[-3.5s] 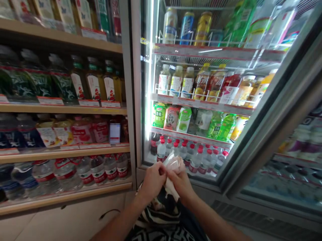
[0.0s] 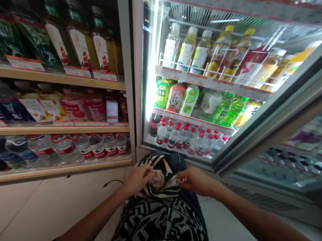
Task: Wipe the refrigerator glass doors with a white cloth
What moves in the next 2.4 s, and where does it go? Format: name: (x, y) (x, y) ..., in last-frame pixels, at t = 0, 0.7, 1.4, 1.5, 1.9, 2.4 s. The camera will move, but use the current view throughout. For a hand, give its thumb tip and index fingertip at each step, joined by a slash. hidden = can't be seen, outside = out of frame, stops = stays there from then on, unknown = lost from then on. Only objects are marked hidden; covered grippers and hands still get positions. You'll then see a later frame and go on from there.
white wipe cloth: (173, 181) (179, 168) (199, 159) (197, 158) (166, 149) (169, 165)
beige patterned cloth: (156, 179) (129, 175) (145, 171) (144, 168) (125, 185) (75, 188)
dark gray power bank: hidden hidden hidden hidden (148, 165) (120, 168)
black and white striped bag: (158, 177) (161, 176) (161, 177) (160, 177) (147, 177) (147, 177)
left hand: (151, 174)/(150, 178) (157, 172)/(160, 172) (167, 178)/(167, 177) (166, 176)/(166, 176) (147, 175)/(148, 173) (113, 165)/(117, 166)
right hand: (183, 181)/(180, 181) (184, 169)/(185, 175) (210, 163)/(207, 159) (207, 162)/(205, 161) (177, 154)/(175, 149) (178, 169)/(174, 174)

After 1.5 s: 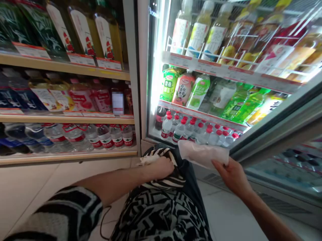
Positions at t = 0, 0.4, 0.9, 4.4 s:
white wipe cloth: (203, 155) (169, 143) (172, 158) hidden
beige patterned cloth: (148, 160) (129, 175) (81, 175) hidden
dark gray power bank: hidden (152, 158) (124, 159) (136, 166)
black and white striped bag: (164, 171) (175, 165) stops
left hand: (169, 170)/(169, 170) (150, 167)/(152, 166) (117, 156)/(121, 157) unknown
right hand: (214, 160)/(212, 158) (182, 149)/(180, 144) (182, 164)/(178, 168) (135, 151)/(128, 161)

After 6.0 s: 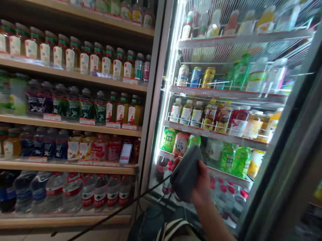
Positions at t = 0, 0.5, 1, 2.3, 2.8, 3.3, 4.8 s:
beige patterned cloth: hidden hidden (151, 199) outside outside outside (137, 225)
dark gray power bank: (187, 173) (176, 206) (178, 236) hidden hidden (197, 189) hidden
black cable: hidden hidden (164, 165) (162, 186) (147, 201) (176, 205) (174, 196)
right hand: (197, 159)/(180, 155) (180, 213)/(171, 200) outside/(171, 228) unknown

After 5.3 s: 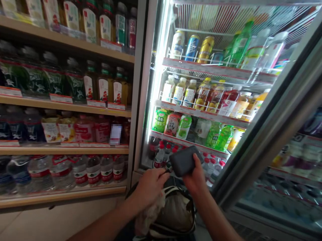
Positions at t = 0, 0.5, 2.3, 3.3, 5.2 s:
beige patterned cloth: (150, 213) (148, 214) (121, 223) outside hidden
black cable: (166, 171) (166, 171) outside outside outside
black and white striped bag: (174, 212) (174, 212) (168, 212) (163, 207) (159, 198)
left hand: (167, 174)/(165, 183) (168, 173)/(167, 184) (150, 203)/(151, 203) (143, 216)/(142, 221) (143, 228)/(147, 221)

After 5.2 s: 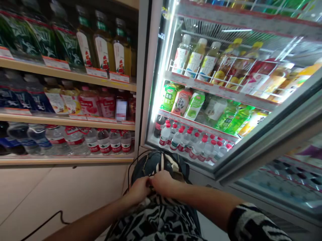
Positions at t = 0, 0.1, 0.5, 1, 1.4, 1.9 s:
beige patterned cloth: hidden (146, 195) (148, 186) (144, 182) hidden hidden
black and white striped bag: (164, 171) (163, 170) (168, 170) (172, 180) (168, 174) (162, 182)
left hand: (149, 192)/(152, 186) (149, 180)/(151, 175) (162, 163)/(161, 169) (169, 178)/(167, 180) (157, 185)/(158, 182) (146, 180)/(147, 181)

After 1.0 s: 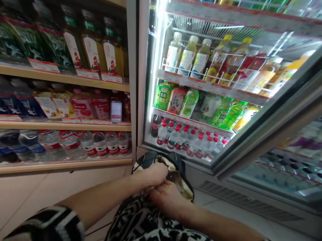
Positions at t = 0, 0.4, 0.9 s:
black and white striped bag: (169, 178) (164, 172) (159, 181)
left hand: (166, 176)/(163, 179) (153, 184)/(155, 181) (143, 180)/(144, 181)
right hand: (155, 197)/(154, 197) (158, 173)/(157, 177) (166, 162)/(167, 167)

